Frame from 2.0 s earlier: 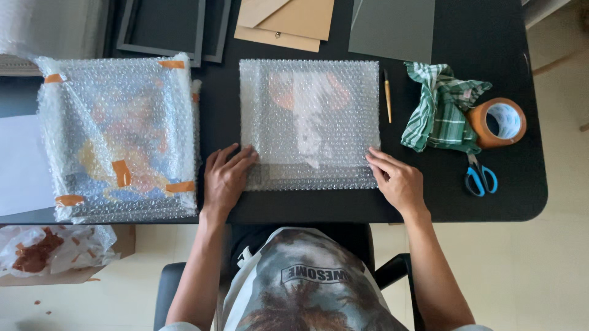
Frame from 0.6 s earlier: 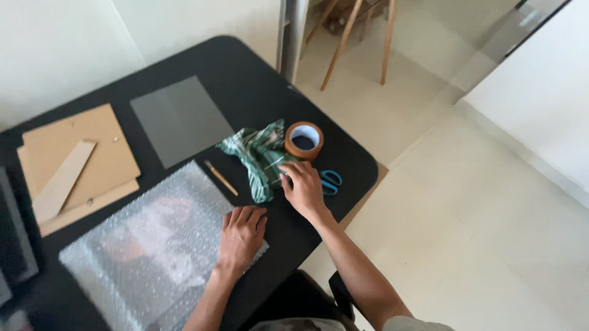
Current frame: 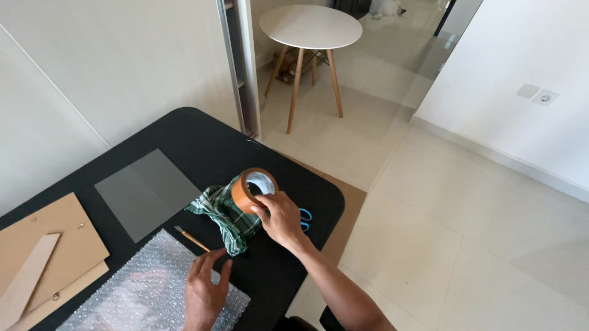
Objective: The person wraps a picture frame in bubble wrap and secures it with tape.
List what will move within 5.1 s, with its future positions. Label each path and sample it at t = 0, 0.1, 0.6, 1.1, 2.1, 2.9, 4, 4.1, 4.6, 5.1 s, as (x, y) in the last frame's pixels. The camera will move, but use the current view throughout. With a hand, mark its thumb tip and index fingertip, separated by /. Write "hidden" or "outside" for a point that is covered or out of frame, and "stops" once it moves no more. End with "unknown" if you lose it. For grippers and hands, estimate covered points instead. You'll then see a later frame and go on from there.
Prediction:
roll of brown packing tape: (255, 189) (240, 206) (192, 272) (185, 293) (220, 291) (237, 260) (256, 255) (256, 256) (257, 253) (261, 252)
blue-handled scissors: (303, 218) (303, 218) (303, 218) (303, 218) (303, 218) (303, 218) (292, 221) (294, 223) (294, 235) (262, 300)
left hand: (229, 262)/(226, 251) (217, 263)/(206, 248) (192, 318)/(135, 286) (195, 327)/(153, 300) (191, 288)/(191, 288) (201, 265)/(201, 264) (225, 254)/(225, 252) (226, 254)/(224, 252) (228, 253)/(219, 248) (228, 251)/(217, 251)
right hand: (253, 206)/(256, 199) (243, 225)/(248, 214) (218, 291)/(212, 282) (210, 308)/(204, 301) (215, 311)/(212, 286) (223, 271)/(222, 259) (293, 225)/(293, 217) (299, 230)/(297, 220) (295, 247)/(285, 235) (267, 297)/(248, 308)

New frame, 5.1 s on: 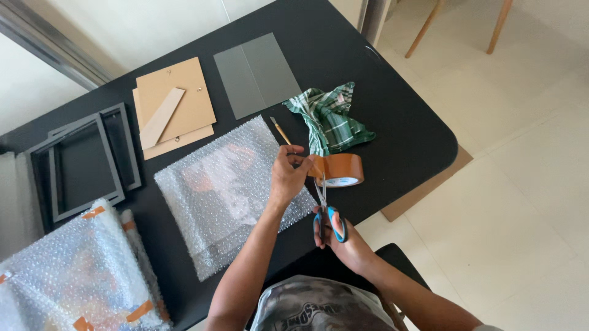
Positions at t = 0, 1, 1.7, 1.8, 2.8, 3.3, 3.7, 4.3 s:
blue-handled scissors: (328, 212) (321, 203) (321, 202) (321, 202) (318, 202) (319, 204) (320, 200) (322, 198)
right hand: (336, 212)/(314, 213) (323, 198)/(310, 201) (318, 198)/(312, 199) (316, 199)/(312, 201) (321, 194)/(306, 197) (317, 199)/(308, 202) (318, 194)/(309, 197) (317, 193)/(310, 196)

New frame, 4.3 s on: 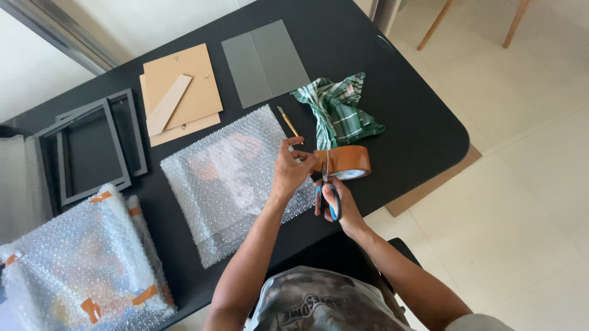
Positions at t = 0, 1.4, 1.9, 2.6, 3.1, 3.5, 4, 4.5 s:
roll of brown packing tape: (348, 162) (348, 162) (347, 163) (345, 164) (345, 164) (343, 162) (338, 175) (335, 179)
blue-handled scissors: (328, 189) (326, 193) (325, 189) (374, 200) (391, 158) (396, 160) stops
small piece of brown tape: hidden hidden hidden (313, 163) (315, 162) (318, 155) (321, 150) (318, 145)
right hand: (323, 184)/(316, 187) (322, 186)/(314, 193) (321, 178)/(314, 187) (356, 206)/(378, 212) (386, 154)/(387, 152) (329, 177)/(326, 135) (326, 189)/(341, 144) (320, 181)/(335, 146)

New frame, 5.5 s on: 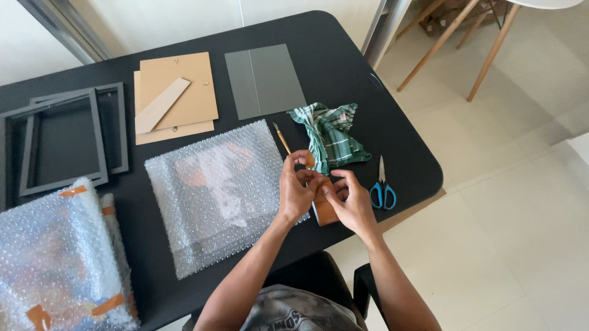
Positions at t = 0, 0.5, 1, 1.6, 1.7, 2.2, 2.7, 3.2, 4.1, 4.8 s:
roll of brown packing tape: (327, 202) (327, 202) (329, 202) (328, 203) (328, 202) (327, 203) (348, 172) (347, 177) stops
small piece of brown tape: (308, 160) (311, 161) (313, 159) (314, 159) (313, 159) (314, 160) (294, 155) (281, 183) (277, 195) (240, 216)
left hand: (318, 180)/(307, 152) (321, 177)/(305, 152) (323, 178)/(308, 151) (324, 179)/(307, 151) (324, 180)/(307, 151) (324, 179)/(306, 152) (297, 172)/(278, 142) (277, 209)/(255, 166) (211, 237)/(208, 225) (225, 220)/(223, 220)
right hand: (324, 190)/(333, 174) (325, 189)/(332, 176) (330, 183)/(331, 178) (330, 183)/(329, 175) (331, 183)/(329, 175) (328, 185)/(331, 170) (330, 184)/(337, 156) (287, 198)/(287, 187) (280, 211)/(284, 205) (246, 232)/(249, 225)

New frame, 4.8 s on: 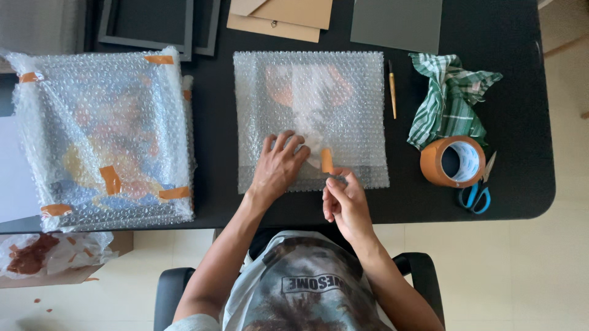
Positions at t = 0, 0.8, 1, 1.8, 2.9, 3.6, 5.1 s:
small piece of brown tape: (327, 160) (315, 159) (315, 160) (315, 161) (317, 166) stops
left hand: (307, 156)/(304, 155) (305, 166)/(311, 149) (302, 169)/(310, 158) (301, 170)/(311, 158) (300, 173)/(315, 159) (306, 182)/(313, 167) (294, 77)/(288, 56)
right hand: (329, 180)/(332, 172) (320, 183)/(319, 169) (324, 184)/(318, 170) (333, 186)/(319, 172) (340, 195)/(332, 177) (316, 198)/(321, 180) (336, 198)/(336, 195)

